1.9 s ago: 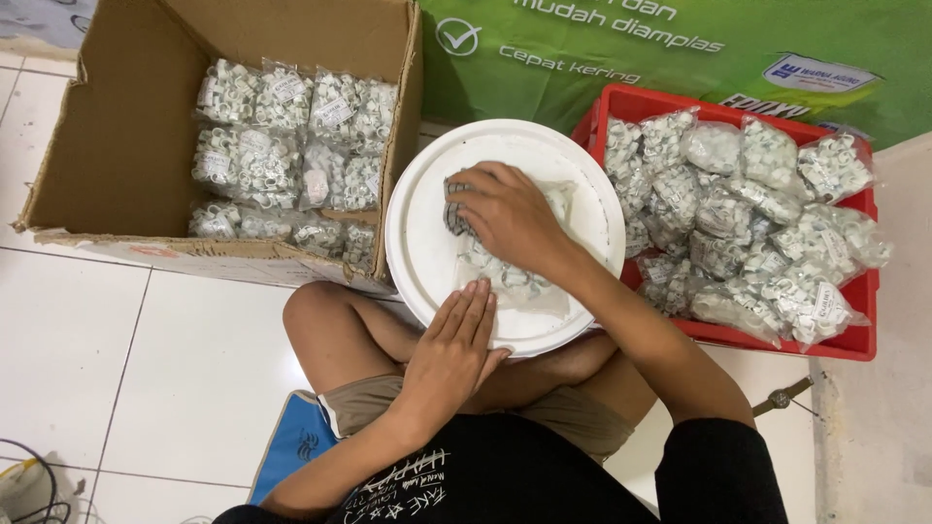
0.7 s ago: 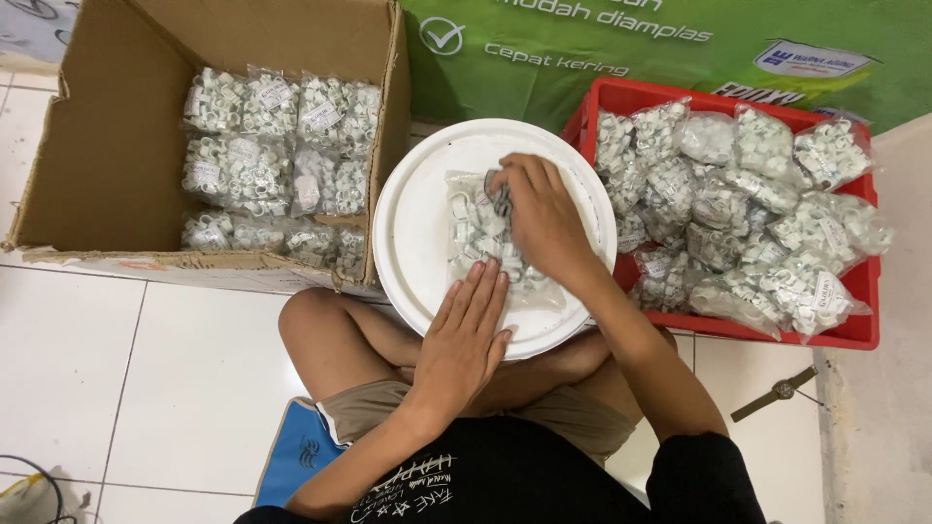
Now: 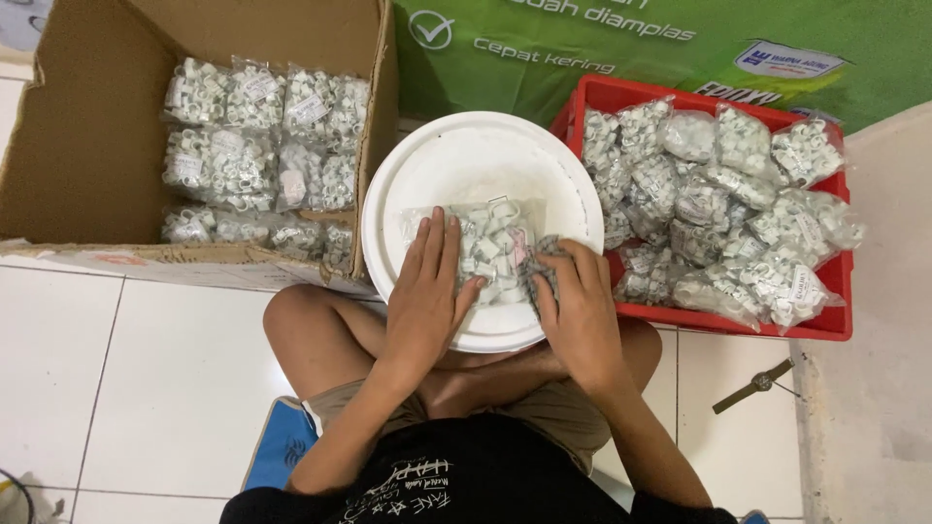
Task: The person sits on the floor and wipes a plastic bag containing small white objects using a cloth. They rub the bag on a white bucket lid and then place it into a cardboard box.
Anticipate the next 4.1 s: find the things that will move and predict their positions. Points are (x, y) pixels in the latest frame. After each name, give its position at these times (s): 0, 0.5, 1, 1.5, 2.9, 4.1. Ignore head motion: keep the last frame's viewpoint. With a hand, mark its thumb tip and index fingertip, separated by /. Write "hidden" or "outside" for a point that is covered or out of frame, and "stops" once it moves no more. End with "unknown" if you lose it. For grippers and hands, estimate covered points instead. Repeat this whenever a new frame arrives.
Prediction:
clear plastic bag of white clips: (481, 252) (486, 248) (485, 243) (471, 256) (493, 257) (477, 272)
gray striped cloth: (542, 271) (513, 184) (452, 296) (434, 193) (422, 263) (461, 245)
left hand: (486, 276)/(454, 221) (484, 277)/(456, 222) (431, 300)/(432, 279) (428, 283)/(427, 280) (486, 334)/(481, 313) (482, 330)/(483, 307)
right hand: (542, 275)/(539, 261) (513, 178)/(513, 173) (448, 297)/(437, 294) (438, 179)/(437, 182) (425, 271)/(427, 270) (457, 242)/(457, 242)

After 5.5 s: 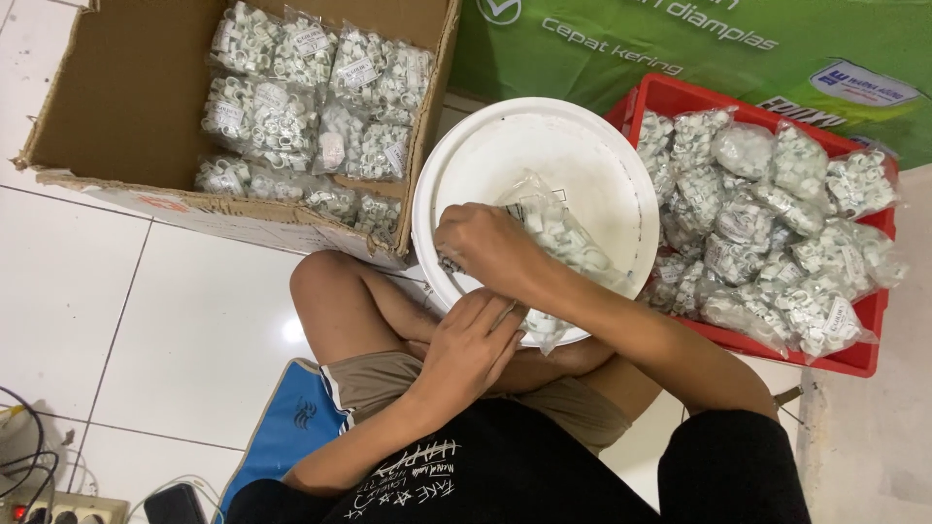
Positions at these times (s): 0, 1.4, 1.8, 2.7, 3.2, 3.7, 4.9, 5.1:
gray striped cloth: (451, 258) (543, 199) (598, 215) (644, 263) (539, 227) (581, 206) (589, 213) (527, 246)
left hand: (522, 330)/(524, 311) (527, 328)/(535, 299) (531, 322)/(534, 294) (533, 273)/(515, 216) (526, 270)/(510, 257) (542, 279)/(514, 220) (554, 297)/(538, 227) (549, 298)/(526, 243)
right hand: (452, 244)/(452, 257) (562, 212)/(527, 192) (613, 236)/(589, 208) (665, 281)/(661, 247) (551, 250)/(541, 217) (605, 231)/(576, 199) (621, 223)/(597, 193) (555, 256)/(523, 245)

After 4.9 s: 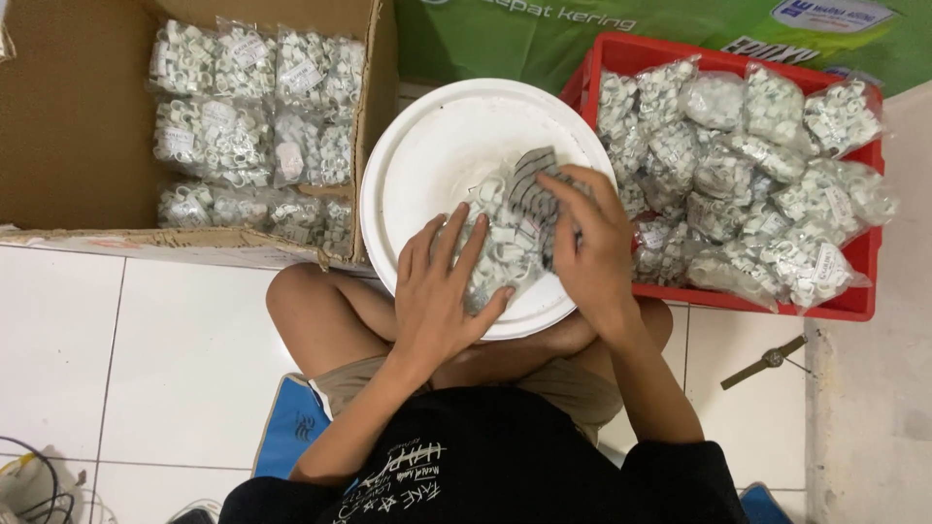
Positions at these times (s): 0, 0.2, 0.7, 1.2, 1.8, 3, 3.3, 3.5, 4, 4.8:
clear plastic bag of white clips: (498, 240) (496, 227) (491, 247) (506, 228) (491, 249) (497, 234) (505, 240) (501, 241) (503, 233) (479, 216)
gray striped cloth: (536, 196) (479, 239) (488, 204) (479, 251) (519, 167) (470, 296) (562, 243) (497, 214) (468, 221) (565, 197)
left hand: (513, 287)/(486, 218) (509, 289)/(480, 234) (510, 290)/(450, 209) (497, 292)/(421, 213) (502, 286)/(423, 202) (404, 235)/(424, 195) (474, 257)/(471, 209) (510, 285)/(473, 233) (518, 300)/(434, 223) (479, 263)/(446, 214)
right hand: (572, 203)/(540, 175) (510, 244)/(474, 239) (523, 222)/(484, 193) (476, 277)/(447, 267) (549, 184)/(522, 156) (438, 341)/(406, 330) (587, 277)/(559, 242) (506, 251)/(476, 227) (493, 247)/(457, 216) (590, 213)/(577, 167)

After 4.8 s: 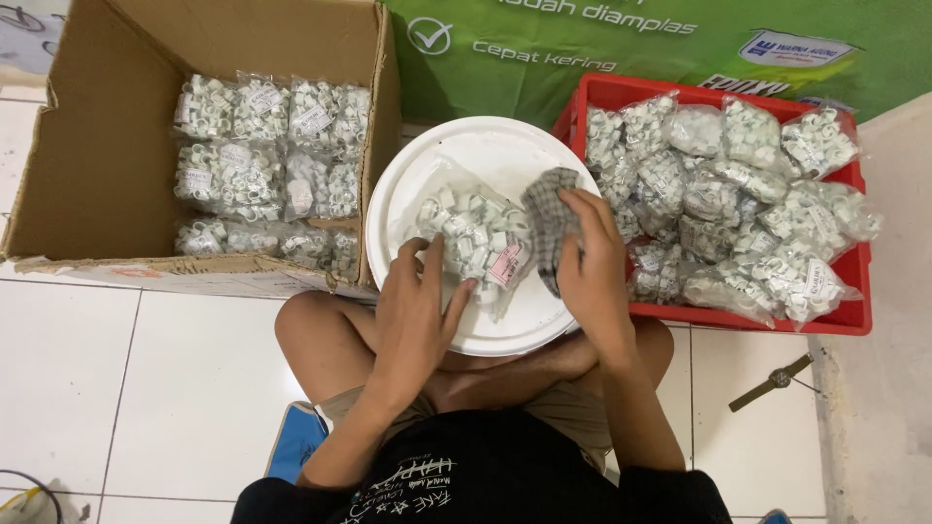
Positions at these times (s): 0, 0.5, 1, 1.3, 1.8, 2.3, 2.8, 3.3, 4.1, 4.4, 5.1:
clear plastic bag of white clips: (473, 237) (470, 252) (446, 263) (481, 241) (471, 255) (456, 257) (460, 256) (466, 248) (471, 246) (458, 260) (478, 234)
gray striped cloth: (552, 218) (535, 271) (474, 227) (416, 250) (516, 185) (452, 211) (472, 219) (502, 247) (525, 244) (451, 214) (450, 265)
left hand: (475, 281)/(442, 236) (490, 311)/(459, 241) (443, 290)/(395, 229) (441, 290)/(417, 283) (479, 309)/(412, 241) (489, 307)/(414, 245) (478, 295)/(413, 237) (449, 282)/(421, 236) (451, 281)/(424, 239) (434, 288)/(416, 241) (387, 300)/(385, 212)
right hand: (576, 233)/(561, 191) (551, 255)/(537, 215) (503, 256)/(480, 218) (432, 274)/(407, 245) (542, 205)/(523, 176) (465, 230)/(440, 210) (481, 246)/(450, 219) (509, 267)/(481, 242) (543, 268)/(520, 230) (465, 241)/(421, 220) (415, 291)/(404, 288)

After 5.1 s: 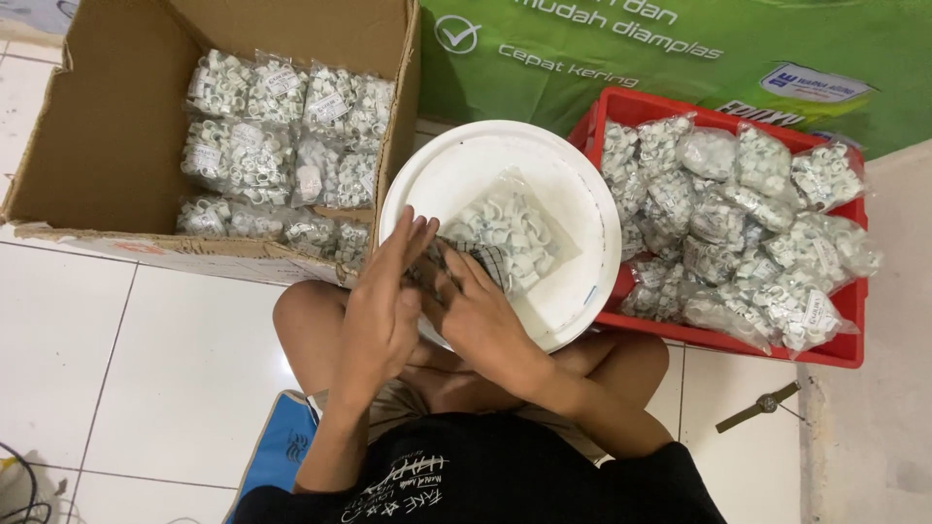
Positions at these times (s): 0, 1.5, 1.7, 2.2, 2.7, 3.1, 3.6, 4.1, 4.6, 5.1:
clear plastic bag of white clips: (502, 240) (478, 265) (491, 251) (487, 257) (487, 258) (480, 270) (473, 276) (489, 262) (495, 258) (497, 250)
gray striped cloth: (466, 268) (473, 212) (516, 175) (515, 188) (503, 191) (474, 217) (465, 218) (518, 217) (538, 197) (537, 257)
left hand: (409, 300)/(408, 210) (481, 318)/(462, 243) (483, 316)/(463, 235) (482, 317)/(464, 238) (483, 318)/(465, 238) (482, 318)/(463, 245) (479, 322)/(462, 245) (485, 321)/(466, 238) stops
right hand: (429, 291)/(419, 287) (486, 238)/(465, 213) (533, 198)/(513, 175) (527, 205)/(514, 187) (515, 209)/(507, 194) (484, 235)/(479, 226) (480, 235)/(469, 227) (538, 242)/(516, 202) (557, 237)/(536, 192) (518, 272)/(530, 261)

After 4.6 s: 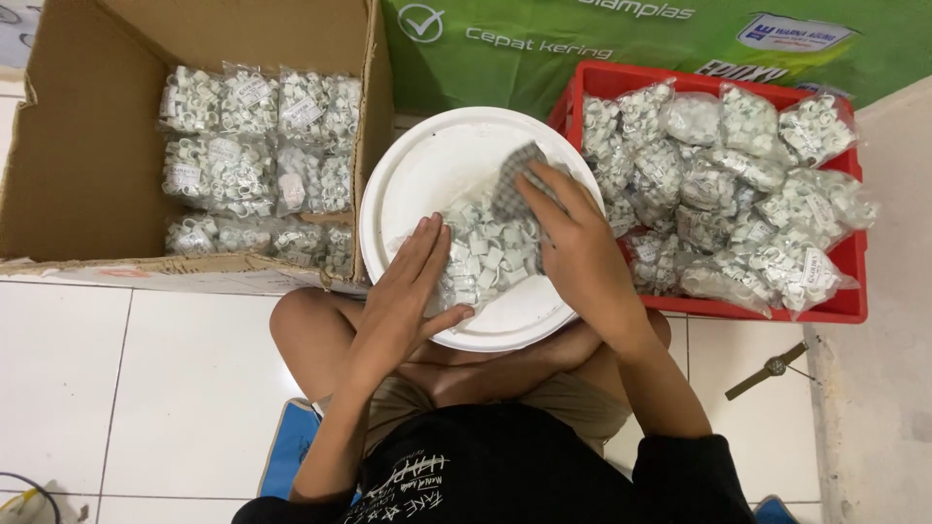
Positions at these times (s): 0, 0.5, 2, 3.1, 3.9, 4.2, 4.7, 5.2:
clear plastic bag of white clips: (484, 247) (485, 240) (486, 242) (482, 255) (471, 252) (445, 266) (482, 262) (488, 259)
gray striped cloth: (520, 182) (525, 243) (536, 258) (511, 215) (386, 293) (426, 206) (488, 216) (464, 219)
left hand: (478, 309)/(449, 229) (476, 309)/(452, 229) (479, 307)/(452, 228) (437, 292)/(450, 245) (324, 298)/(348, 264) (359, 277)/(364, 251) (503, 305)/(457, 236) (500, 303)/(449, 236)
right hand: (543, 221)/(517, 177) (508, 260)/(518, 248) (519, 263)/(543, 261) (502, 247)/(505, 213) (386, 386)/(356, 309) (456, 240)/(426, 214) (511, 247)/(485, 219) (495, 240)/(465, 220)

